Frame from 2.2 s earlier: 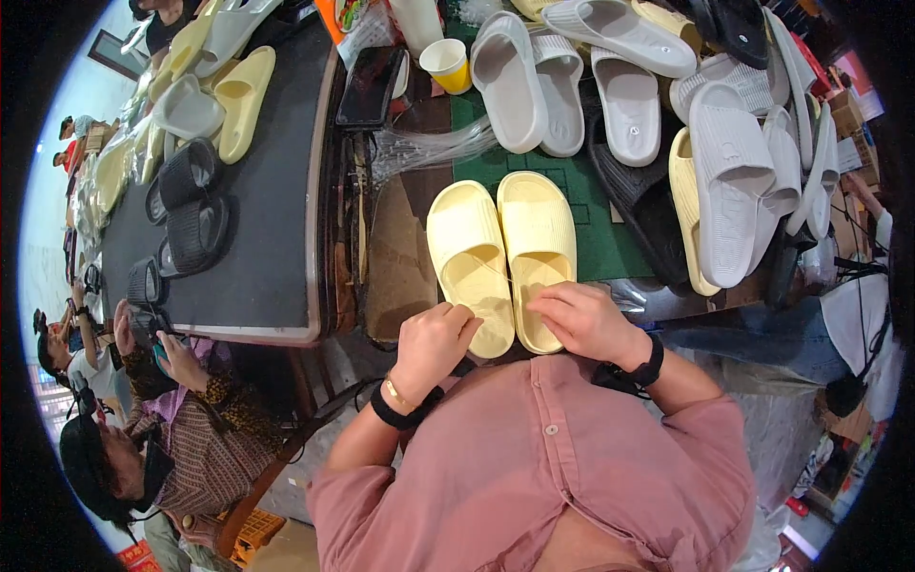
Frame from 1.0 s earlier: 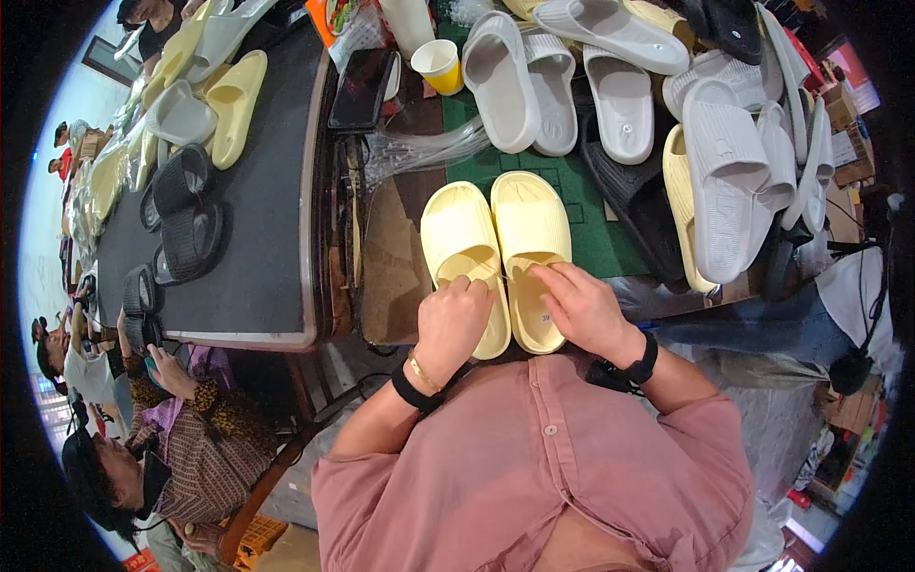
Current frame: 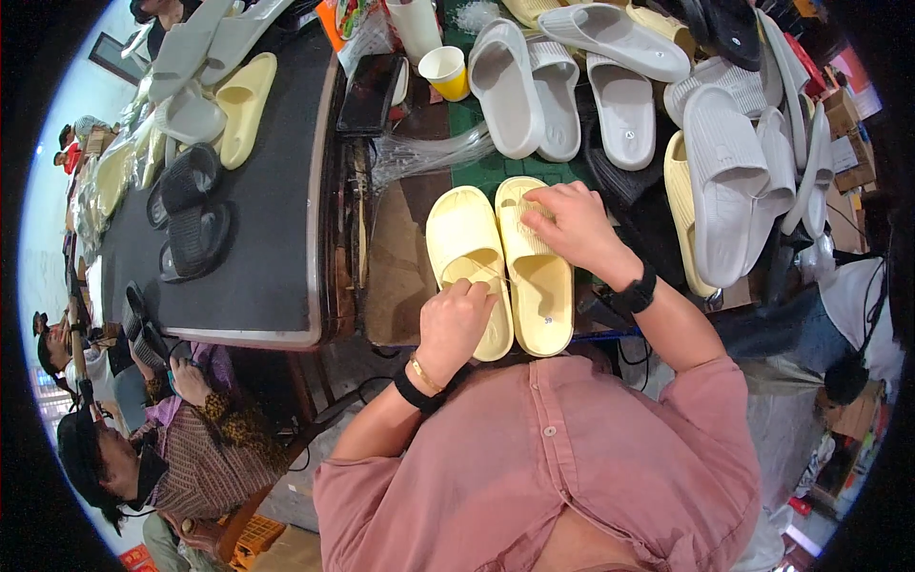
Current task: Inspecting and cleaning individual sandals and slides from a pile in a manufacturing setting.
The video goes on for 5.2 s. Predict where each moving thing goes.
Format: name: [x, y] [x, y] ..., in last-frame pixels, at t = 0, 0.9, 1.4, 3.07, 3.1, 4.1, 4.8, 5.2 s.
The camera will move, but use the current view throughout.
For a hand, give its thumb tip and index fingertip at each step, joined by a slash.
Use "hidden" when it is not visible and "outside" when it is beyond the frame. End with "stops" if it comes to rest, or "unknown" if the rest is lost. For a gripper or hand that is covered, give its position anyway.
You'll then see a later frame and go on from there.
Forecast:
thin clear plastic tie: [493, 269] [483, 177] [490, 177] [490, 175] [490, 176] [504, 186] stops
left hand: [493, 298]/[482, 294] [435, 199]/[429, 205] [459, 194]/[455, 201] [458, 186]/[448, 173] [455, 180]/[446, 166] [495, 192]/[492, 187] [494, 196]/[491, 192] [497, 197]/[494, 194]
right hand: [530, 219]/[535, 204] [531, 214]/[530, 197] [532, 212]/[529, 197] [535, 206]/[530, 195] [537, 204]/[531, 194] [518, 190]/[515, 181] [513, 196]/[512, 188] [514, 196]/[513, 188]

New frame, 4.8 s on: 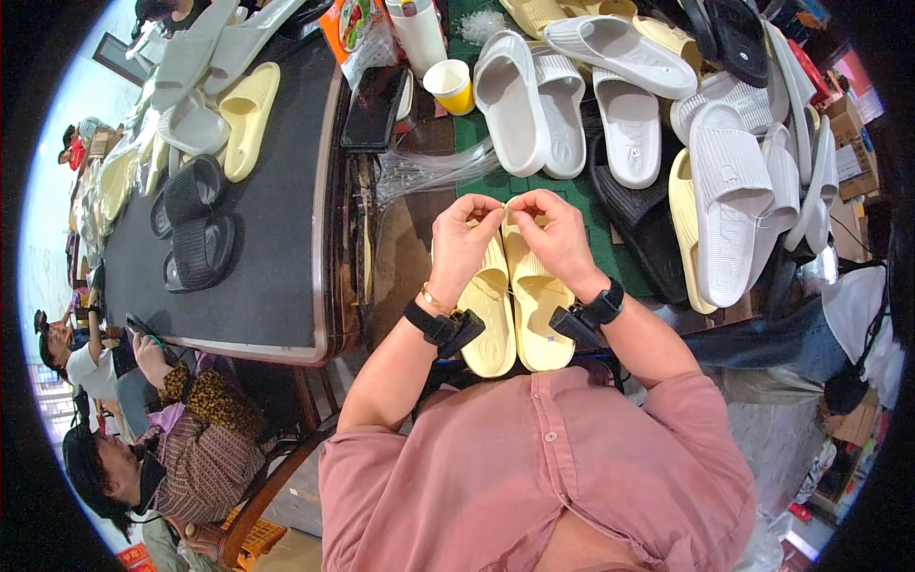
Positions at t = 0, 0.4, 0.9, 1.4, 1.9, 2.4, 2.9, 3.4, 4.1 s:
pale yellow slide, left foot: [486, 295] [486, 295] [486, 295] [486, 295] [486, 295] [486, 295] [486, 295] [466, 287] [571, 14]
pale yellow slide, right foot: [539, 292] [539, 292] [539, 292] [539, 292] [539, 292] [539, 292] [539, 292] [524, 260] [644, 12]
black slide, left foot: [187, 193] [187, 193] [187, 193] [187, 193] [187, 193] [187, 193] [187, 193] [221, 209] [357, 185]
black slide, right foot: [199, 253] [199, 253] [199, 253] [199, 253] [199, 253] [199, 253] [199, 253] [237, 269] [426, 270]
left hand: [499, 213]/[496, 209] [501, 215]/[498, 211] [503, 215]/[500, 211] [497, 222]/[497, 220] [479, 205]/[480, 204] [289, 198]/[273, 183] [187, 215]/[172, 212] [203, 232]/[194, 240] [299, 278]/[311, 235]
right hand: [518, 214]/[516, 205] [519, 214]/[517, 205] [520, 213]/[518, 197] [512, 217]/[511, 205] [518, 212]/[514, 197] [662, 154]/[658, 150] [618, 304]/[618, 289] [479, 288]/[506, 289] [594, 35]/[624, 37]

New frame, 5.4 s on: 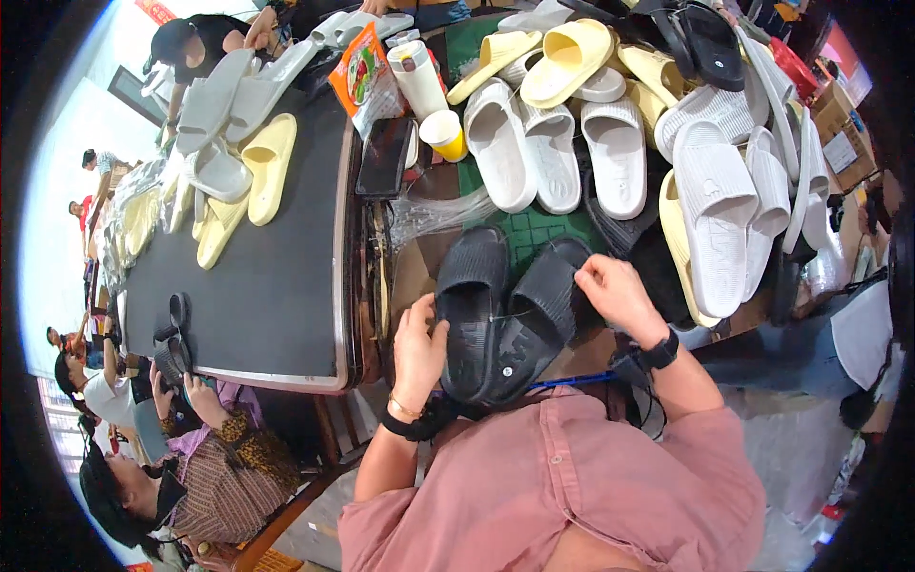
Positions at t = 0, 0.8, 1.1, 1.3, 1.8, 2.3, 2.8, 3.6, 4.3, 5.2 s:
black slide, left foot: [470, 307] [493, 314] stops
black slide, right foot: [538, 320] [558, 299] stops
thin clear plastic tie: hidden [488, 317] [513, 320] [505, 298] [518, 321] [520, 352] [522, 336] [522, 303] [520, 302] [520, 248]
left hand: [446, 326]/[432, 295] [478, 326]/[472, 307] [552, 339]/[551, 331] [535, 325]/[542, 330] [454, 306]/[471, 316] [489, 349]/[483, 374] [500, 353]/[485, 379] [489, 316]/[470, 336] [495, 314]/[492, 307] [451, 233]/[447, 233]
right hand: [578, 275]/[587, 279] [577, 229]/[571, 239] [524, 306]/[514, 309] [531, 296]/[521, 278] [575, 345]/[577, 345] [546, 395]/[556, 391] [552, 349]/[560, 347] [556, 310]/[554, 290] [559, 320]/[553, 288] [557, 228]/[564, 215]

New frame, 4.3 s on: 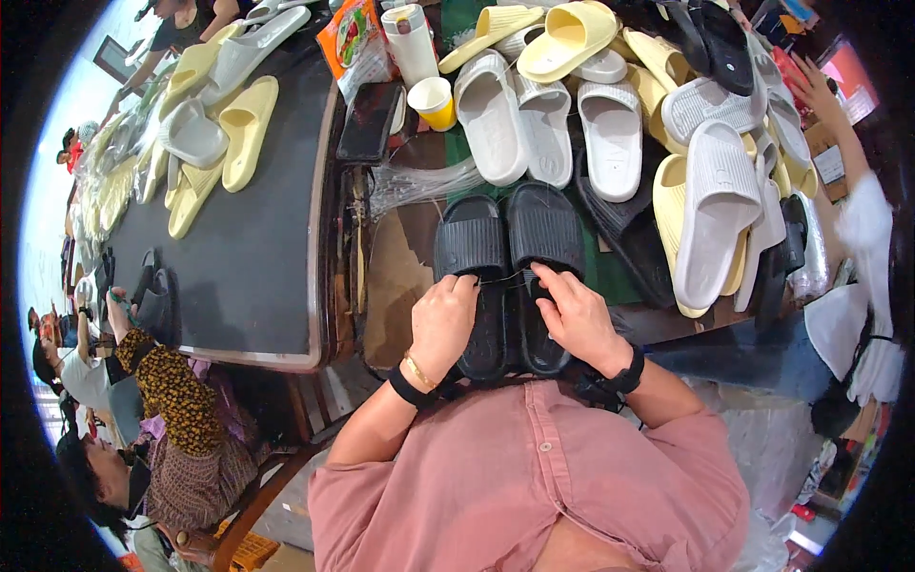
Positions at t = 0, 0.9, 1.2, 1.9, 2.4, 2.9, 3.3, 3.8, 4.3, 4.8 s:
thin clear plastic tie: [505, 279] [508, 222] [509, 201] [513, 214] [511, 218] [510, 220] [517, 198] [513, 285] [513, 285] hidden
left hand: [477, 291]/[474, 284] [433, 205]/[429, 205] [485, 212]/[481, 213] [503, 222]/[500, 216] [503, 225]/[498, 220] [503, 226]/[498, 220] [496, 220]/[494, 215] [480, 226]/[443, 181] [303, 159]/[279, 146] [257, 175]/[237, 170]
right hand: [544, 300]/[540, 267] [545, 205]/[553, 192] [524, 202]/[525, 194] [521, 213]/[520, 205] [517, 220]/[517, 213] [517, 223]/[517, 217] [554, 192]/[551, 187] [655, 174]/[655, 169] [831, 288]/[831, 283] [753, 296]/[743, 284]

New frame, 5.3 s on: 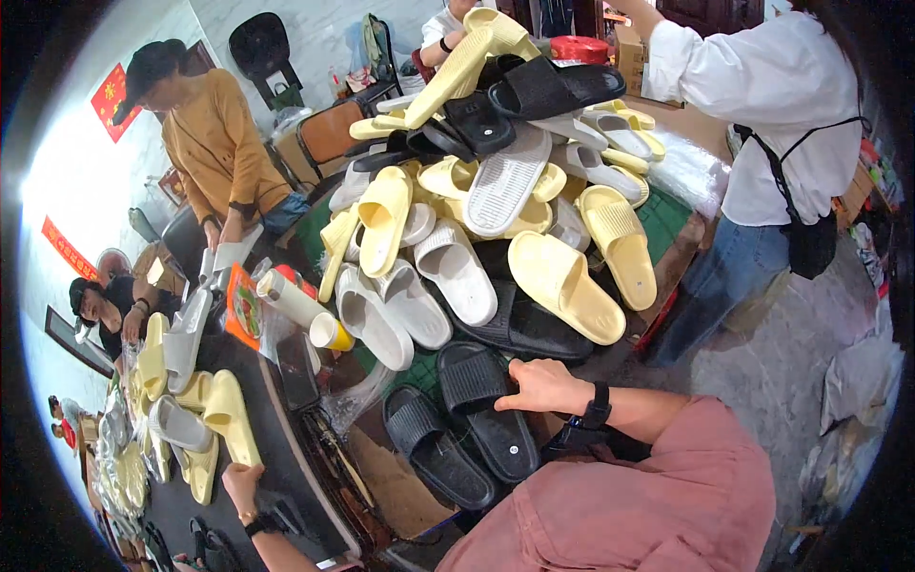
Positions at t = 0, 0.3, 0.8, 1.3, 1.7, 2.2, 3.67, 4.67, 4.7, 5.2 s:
black slide, left foot: [435, 446] [435, 446] [397, 274] [427, 284] stops
black slide, right foot: [486, 410] [484, 411] [437, 241] [447, 244] [460, 253] stops
pale yellow slide, right foot: [232, 419] [274, 453] [279, 453] [299, 444] [487, 433] [491, 423] [479, 409] stops
pale yellow slide, left foot: [196, 390] [228, 399] [228, 400] [251, 415] [365, 411] [398, 418] [431, 446] stops
thin clear plastic tie: hidden hidden hidden hidden hidden hidden [453, 440] [478, 466] [479, 466] [463, 444]
left hand: [258, 470]/[247, 473] [305, 526]/[289, 525] [285, 488]/[270, 486] [296, 489]/[300, 480] [473, 470]/[457, 460] [428, 437]/[416, 444] [421, 440]/[432, 437] [449, 480]/[453, 491] [451, 480]/[454, 492] [435, 452]/[437, 462]
right hand: [501, 404]/[524, 381] [505, 399]/[522, 383] [454, 208]/[478, 192] [479, 246]/[488, 209] [486, 365]/[488, 340] [514, 418]/[518, 374] [493, 445]/[486, 437] [529, 493]/[532, 484] [529, 494]/[533, 485] [495, 453]/[504, 448]

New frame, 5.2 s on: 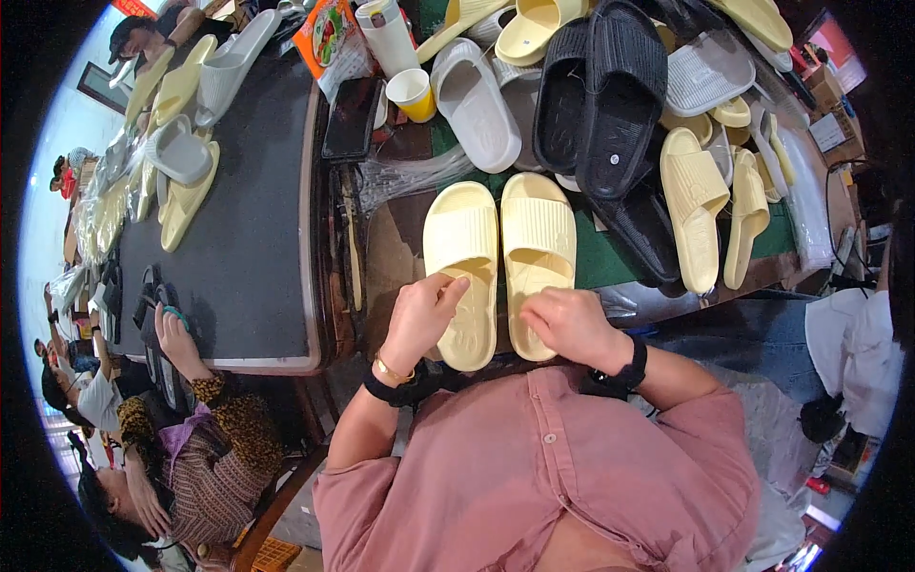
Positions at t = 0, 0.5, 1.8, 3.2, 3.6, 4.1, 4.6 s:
thin clear plastic tie: [497, 289] [486, 262] [490, 210] [491, 220] stops
left hand: [464, 281]/[455, 293] [431, 247]/[423, 249] [477, 216]/[476, 213] [486, 230]/[483, 221] [484, 228]/[481, 222] stops
right hand: [526, 319]/[536, 319] [534, 283]/[533, 269] [507, 215]/[505, 206] [501, 224]/[501, 218] [504, 218]/[500, 210] [501, 223]/[501, 217] [501, 225]/[501, 219]

